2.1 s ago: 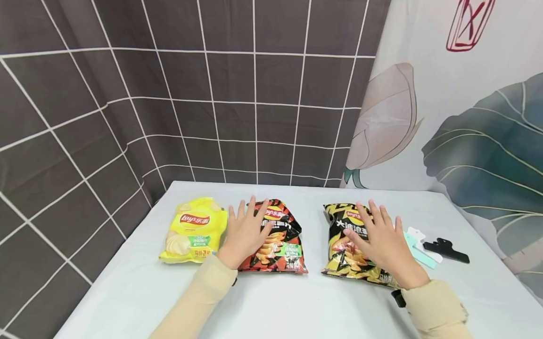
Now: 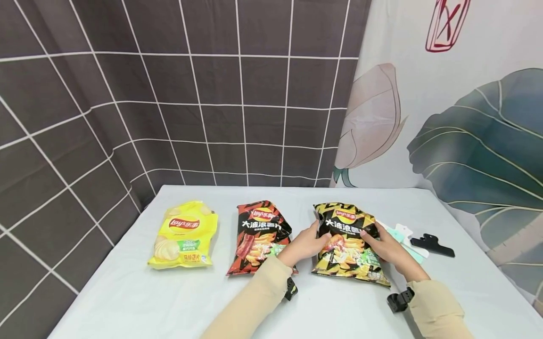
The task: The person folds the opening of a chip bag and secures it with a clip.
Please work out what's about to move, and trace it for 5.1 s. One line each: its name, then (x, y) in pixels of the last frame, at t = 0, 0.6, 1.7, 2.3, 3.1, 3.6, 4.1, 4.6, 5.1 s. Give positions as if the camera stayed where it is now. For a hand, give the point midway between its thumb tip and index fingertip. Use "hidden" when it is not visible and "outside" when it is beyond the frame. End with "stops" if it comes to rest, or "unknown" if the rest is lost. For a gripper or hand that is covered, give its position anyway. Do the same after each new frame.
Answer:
black and yellow chip bag: (347, 242) (347, 241) (332, 240) (312, 246) (294, 254) stops
left hand: (328, 227) (332, 231) (319, 229) (299, 238) (278, 249) (275, 256) (267, 242) (260, 223) (277, 208)
right hand: (375, 226) (374, 227) (360, 223) (340, 229) (319, 240) (318, 244) (321, 245) (329, 237) (331, 227)

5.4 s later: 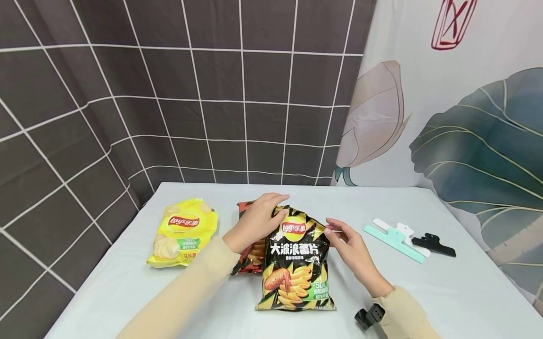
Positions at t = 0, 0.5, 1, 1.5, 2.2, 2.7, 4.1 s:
left hand: (293, 205) (304, 211) (304, 211) (305, 211) (302, 216) (299, 219) (302, 221)
right hand: (329, 226) (328, 226) (327, 228) (328, 230) (327, 234) stops

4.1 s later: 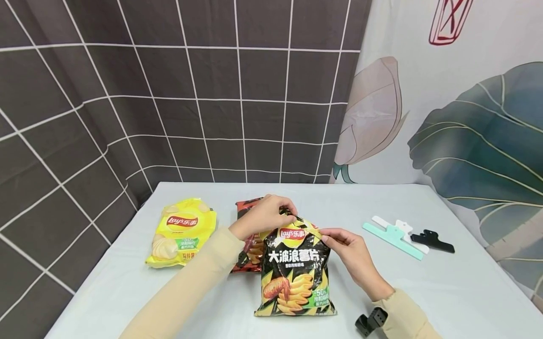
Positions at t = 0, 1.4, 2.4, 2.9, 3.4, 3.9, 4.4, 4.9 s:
right hand: (324, 236) (366, 224) (396, 224) stops

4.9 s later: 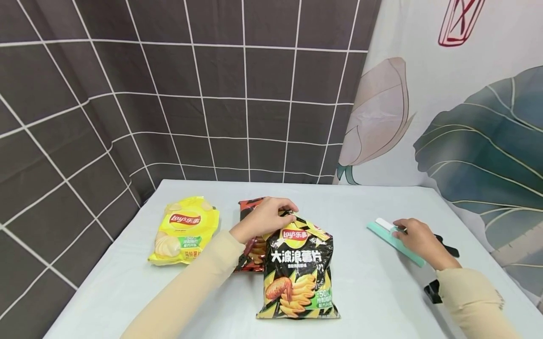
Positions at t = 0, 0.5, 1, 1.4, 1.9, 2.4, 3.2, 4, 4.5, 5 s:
mint green bag clip: (396, 243) (393, 238) (378, 230) (362, 227) (347, 225) (338, 223) (326, 224) (321, 226) (317, 229) (314, 231)
right hand: (399, 231) (395, 226) (380, 221) (365, 217) (350, 213) (342, 211) (330, 212) (325, 213) (320, 215) (317, 218)

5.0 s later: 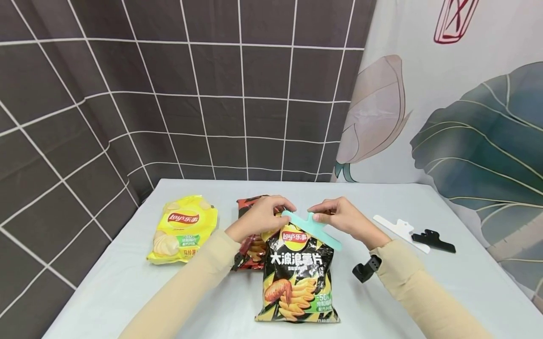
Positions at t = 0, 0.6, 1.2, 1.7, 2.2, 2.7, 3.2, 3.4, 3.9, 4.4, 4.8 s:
black and yellow chip bag: (297, 269) (297, 271) (297, 271) (298, 271) (298, 271) (299, 272) (299, 272) (300, 274) (301, 276) (303, 276) (306, 275)
mint green bag clip: (312, 229) (313, 231) (314, 232) (315, 232) (314, 231) (315, 233) (317, 234) (320, 237) (323, 239) (328, 241) (331, 239)
left hand: (296, 216) (297, 217) (295, 217) (288, 218) (284, 219) (277, 218) (274, 224) (275, 228) (286, 237) (288, 237) (290, 235)
right hand: (315, 216) (314, 216) (315, 217) (316, 218) (318, 223) (322, 232) (326, 228) (330, 229) (334, 255) (335, 262) (339, 260)

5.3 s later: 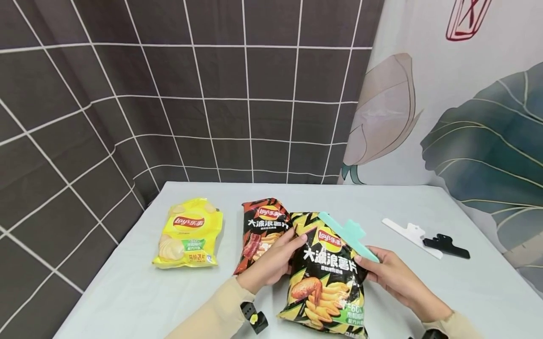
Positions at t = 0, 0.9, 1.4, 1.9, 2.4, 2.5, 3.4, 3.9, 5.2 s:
black and yellow chip bag: (327, 274) (356, 252) (362, 246) stops
mint green bag clip: (350, 235) (369, 212) (369, 209) (368, 208) (366, 210) (365, 210) (363, 213) stops
left hand: (306, 231) (330, 213) (334, 212) (335, 213) (336, 219) (336, 221) (333, 220) (330, 213) (261, 199)
right hand: (358, 256) (380, 228) (382, 224) (380, 223) (380, 224) (380, 223) (380, 219) (379, 202) (331, 198)

